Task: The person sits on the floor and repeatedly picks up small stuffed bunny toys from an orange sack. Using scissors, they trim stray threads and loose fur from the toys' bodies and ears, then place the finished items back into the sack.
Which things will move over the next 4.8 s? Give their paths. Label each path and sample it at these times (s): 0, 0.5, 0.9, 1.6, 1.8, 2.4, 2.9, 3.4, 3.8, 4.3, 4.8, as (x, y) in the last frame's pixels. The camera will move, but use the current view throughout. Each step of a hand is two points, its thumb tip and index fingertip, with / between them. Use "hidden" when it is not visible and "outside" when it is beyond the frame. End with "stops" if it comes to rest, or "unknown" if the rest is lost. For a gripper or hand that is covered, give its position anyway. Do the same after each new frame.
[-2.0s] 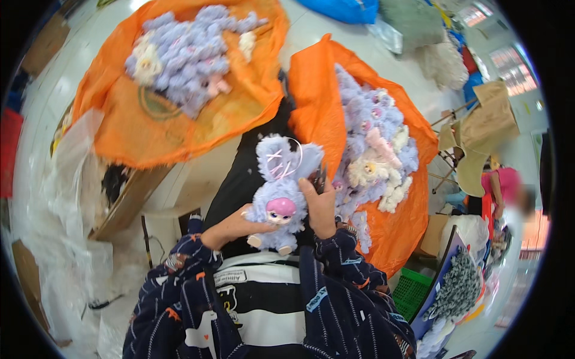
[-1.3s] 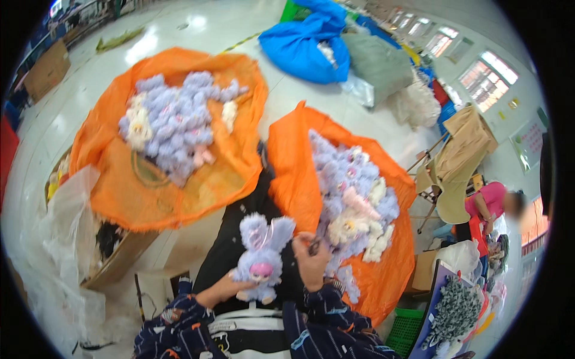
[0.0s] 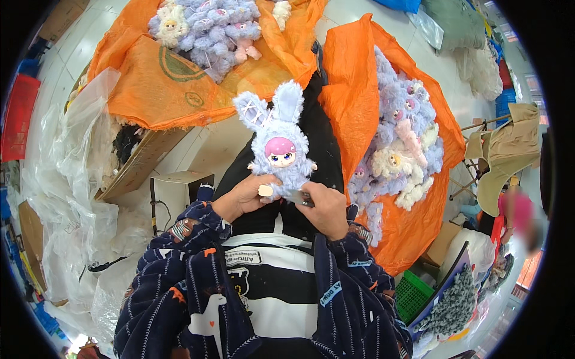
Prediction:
small metal thread snips: (299, 197) (286, 199) (282, 190) (375, 166) (363, 181) (387, 186) (418, 192) (354, 220) (328, 203) (350, 185) (325, 172)
lavender plush bunny: (279, 148) (274, 142) (266, 147) (221, 9) hidden hidden hidden hidden hidden hidden hidden
lavender plush bunny: hidden hidden hidden hidden hidden hidden (388, 161) (322, 169) (294, 154) (299, 181) (291, 187)
left hand: (278, 182)/(283, 178) (283, 171)/(287, 172) (278, 169)/(280, 162) (183, 60)/(197, 54) (256, 113)/(266, 113) (301, 154)/(307, 158) (307, 172)/(313, 169) (307, 176)/(328, 181) (293, 179)/(299, 154) (285, 208)/(299, 179) (288, 172)/(295, 175)
right hand: (299, 199)/(306, 189) (282, 202)/(288, 186) (277, 194)/(287, 190) (368, 162)/(366, 161) (357, 179)/(357, 179) (342, 188)/(348, 193) (403, 184)/(409, 184) (331, 209)/(349, 201) (313, 203)/(325, 191) (326, 189)/(325, 186) (302, 171)/(307, 161)

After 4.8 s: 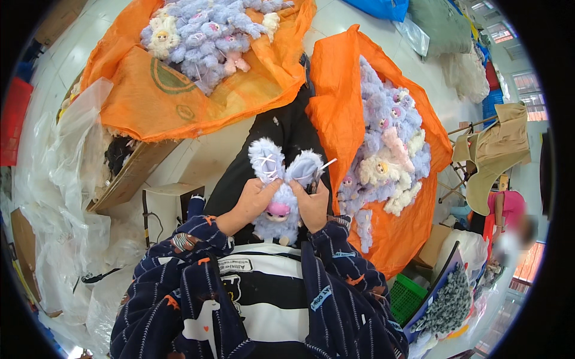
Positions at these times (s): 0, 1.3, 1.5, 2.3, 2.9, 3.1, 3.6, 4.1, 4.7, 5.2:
small metal thread snips: (315, 182) (285, 220) (280, 216) (351, 186) (373, 190) (382, 191) (408, 195) (373, 173) (342, 173) (322, 172)
lavender plush bunny: (281, 197) (281, 163) (264, 165) (244, 25) (222, 29) (222, 29) (222, 29) (222, 29) hidden hidden
lavender plush bunny: hidden hidden hidden hidden hidden hidden (378, 163) (307, 197) (282, 196) (275, 200)
left hand: (279, 183)/(285, 186) (278, 193)/(283, 180) (268, 196)/(272, 182) (244, 63)/(253, 59) (465, 185)/(474, 181) (480, 244)/(481, 237) outside (257, 223)/(261, 173) (273, 230)/(282, 202) (271, 174)/(278, 172)
right hand: (293, 182)/(297, 172) (295, 222)/(292, 207) (290, 218)/(292, 207) (348, 179)/(344, 183) (333, 194)/(333, 196) (359, 204)/(359, 202) (387, 190)/(393, 185) (359, 182)/(344, 167) (295, 180)/(302, 174) (295, 177)/(299, 165)

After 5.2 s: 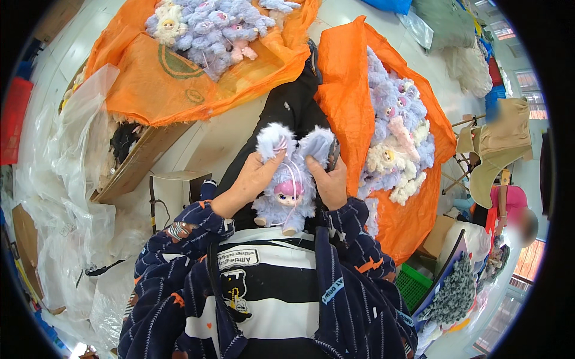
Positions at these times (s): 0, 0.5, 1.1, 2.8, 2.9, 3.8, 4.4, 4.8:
small metal thread snips: (334, 154) (351, 155) (323, 185) (389, 142) (390, 137) (406, 119) (377, 111) (395, 121)
lavender plush bunny: (288, 182) (307, 174) (291, 149) outside outside hidden hidden hidden
left hand: (284, 157)/(290, 155) (285, 205)/(299, 194) (282, 188)/(289, 169) (251, 69)/(264, 68) (264, 84)/(275, 84) (302, 129)/(307, 132) (357, 141)/(365, 134) (378, 105)/(384, 110)
right hand: (308, 159)/(311, 148) (330, 152)/(329, 145) (314, 185)/(317, 172) (380, 139)/(377, 143) (383, 132)/(382, 136) (397, 115)/(396, 114) (372, 111)/(377, 107) (382, 128)/(383, 127)

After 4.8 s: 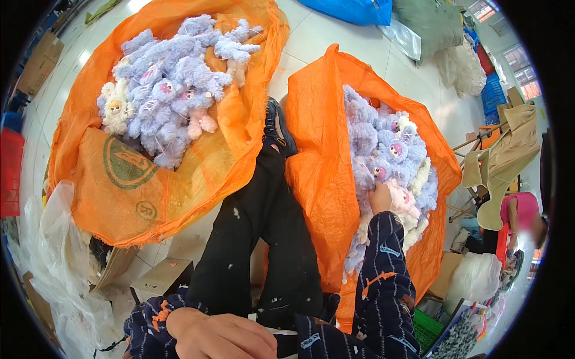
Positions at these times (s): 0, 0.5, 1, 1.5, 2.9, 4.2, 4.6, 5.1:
small metal thread snips: (386, 193) (422, 243) (297, 319) (314, 286) (269, 307) (272, 316) (231, 315) (364, 249)
lavender plush bunny: (366, 175) (394, 223) (250, 322) (261, 309) (248, 310) (225, 274) (222, 269) (141, 88)
right hand: (373, 189)/(375, 187) (411, 237)/(414, 231) (289, 309)/(277, 315) (287, 286)/(290, 273) (250, 319)/(247, 310) (254, 318)/(263, 310) (234, 316)/(241, 310) (355, 246)/(349, 244)

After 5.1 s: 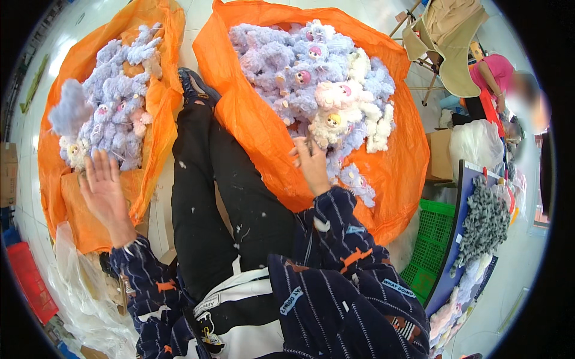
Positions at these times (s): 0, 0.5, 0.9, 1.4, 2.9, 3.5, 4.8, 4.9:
small metal thread snips: (310, 145) (293, 110) (335, 95) (235, 261) (251, 221) (272, 183) hidden hidden
lavender plush bunny: hidden hidden (306, 103) (201, 213) (208, 216) (234, 234) hidden hidden
left hand: (90, 174)/(98, 157) (209, 191)/(218, 185) (220, 189)/(228, 184) (226, 236)/(230, 214) (227, 245)/(226, 224) (234, 266)/(236, 245) (210, 192)/(219, 186) (210, 192)/(220, 187)
right hand: (298, 146)/(294, 147) (286, 109)/(293, 107) (323, 99)/(323, 99) (248, 259)/(233, 251) (243, 228)/(246, 224) (261, 189)/(261, 195) (261, 132)/(266, 126) (265, 131)/(269, 125)

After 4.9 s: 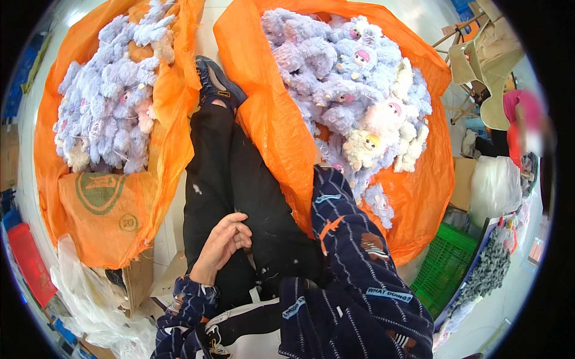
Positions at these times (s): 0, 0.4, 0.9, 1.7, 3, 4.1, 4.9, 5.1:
small metal thread snips: hidden (373, 167) (298, 287) (285, 257) (297, 271) (276, 279) (295, 247) (362, 185)
lavender plush bunny: hidden (345, 149) (238, 246) (256, 278) (237, 259) (235, 249) (161, 230) (19, 225)
left hand: (233, 226)/(244, 218) (238, 230)/(249, 221) (253, 282)/(265, 255) (263, 296)/(259, 267) (245, 287)/(249, 263) (229, 283)/(244, 255) (164, 268)/(167, 243) (60, 269)/(50, 230)
right hand: (291, 139)/(296, 131) (353, 168)/(355, 171) (293, 275)/(284, 258) (264, 258)/(269, 242) (280, 273)/(280, 263) (268, 281)/(267, 274) (285, 252)/(284, 255) (351, 185)/(341, 189)

